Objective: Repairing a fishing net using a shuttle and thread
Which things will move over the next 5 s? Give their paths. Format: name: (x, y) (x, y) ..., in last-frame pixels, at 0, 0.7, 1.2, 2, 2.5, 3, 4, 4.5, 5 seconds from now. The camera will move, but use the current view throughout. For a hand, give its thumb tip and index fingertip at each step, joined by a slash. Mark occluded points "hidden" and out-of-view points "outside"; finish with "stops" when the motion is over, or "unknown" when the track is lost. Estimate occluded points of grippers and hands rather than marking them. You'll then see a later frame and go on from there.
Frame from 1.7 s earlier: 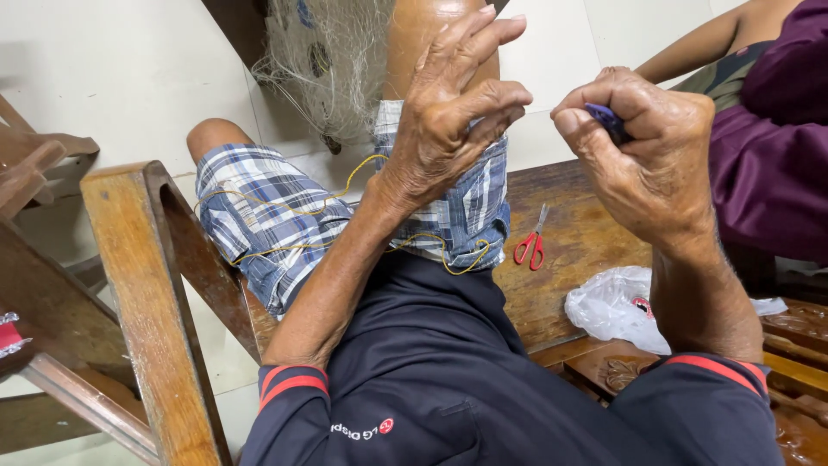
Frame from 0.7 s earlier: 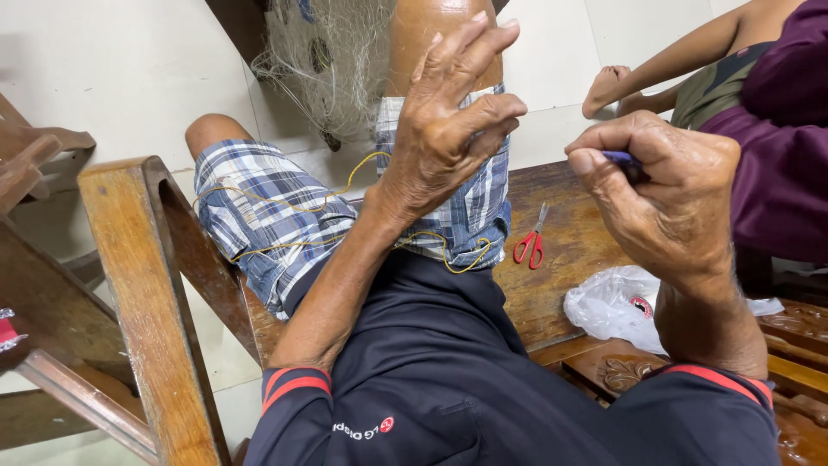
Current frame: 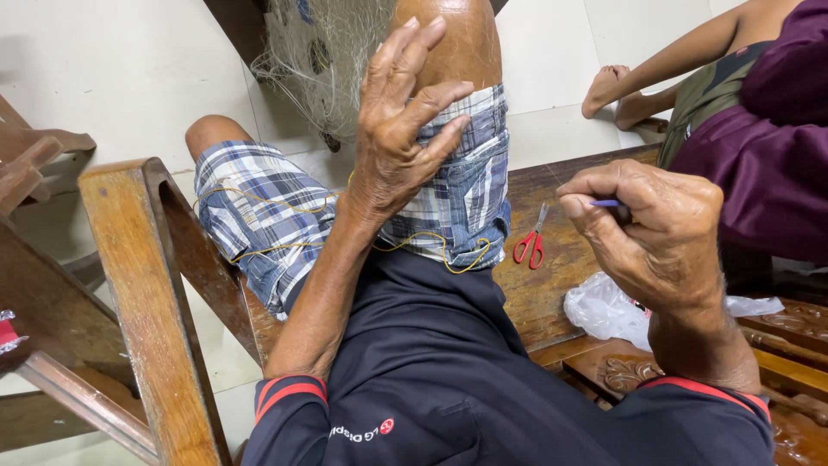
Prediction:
purple netting shuttle: (611, 206) (600, 213) (585, 222) (587, 207) (578, 225) (578, 232) (563, 251) (546, 260) (533, 267)
left hand: (465, 108)/(468, 88) (503, 110)/(503, 121) (490, 120)/(505, 113) (506, 131)/(505, 128) (488, 112)/(496, 113) (476, 126)/(476, 83) (478, 109)/(475, 115) stops
right hand: (566, 192)/(568, 198) (557, 201)/(561, 207) (550, 213)/(552, 216) (553, 197)/(550, 196) (543, 213)/(541, 218) (541, 217)/(540, 225) (530, 231)/(528, 243) (516, 241)/(518, 247) (507, 250)/(515, 257)

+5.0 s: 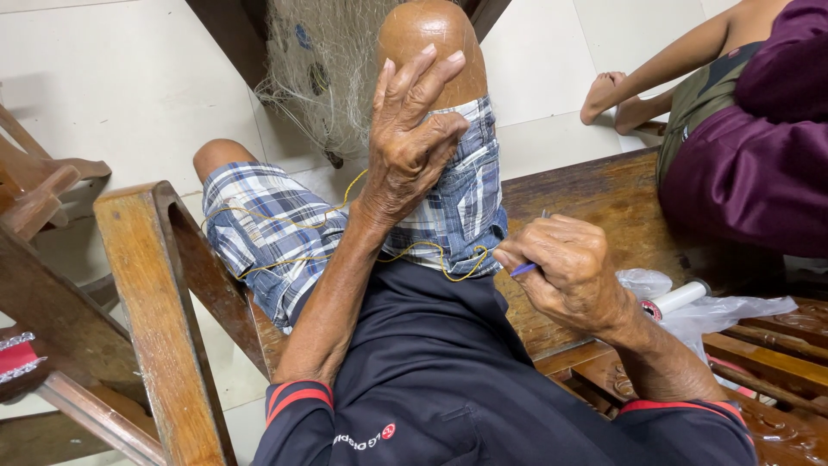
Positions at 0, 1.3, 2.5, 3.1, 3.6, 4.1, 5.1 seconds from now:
purple netting shuttle: (525, 269) (565, 214) (541, 126) (534, 136) (554, 187) (552, 196) (433, 206)
left hand: (464, 123)/(461, 129) (466, 154)/(418, 74) (387, 5)/(386, 52) outside (347, 28)/outside (389, 154)/(350, 92) (385, 226)/(413, 224)
right hand: (498, 253)/(508, 260) (531, 205)/(533, 203) (513, 122)/(511, 109) (500, 131)/(510, 100) (542, 198)/(542, 158) (546, 203)/(532, 183) (520, 230)/(524, 218)

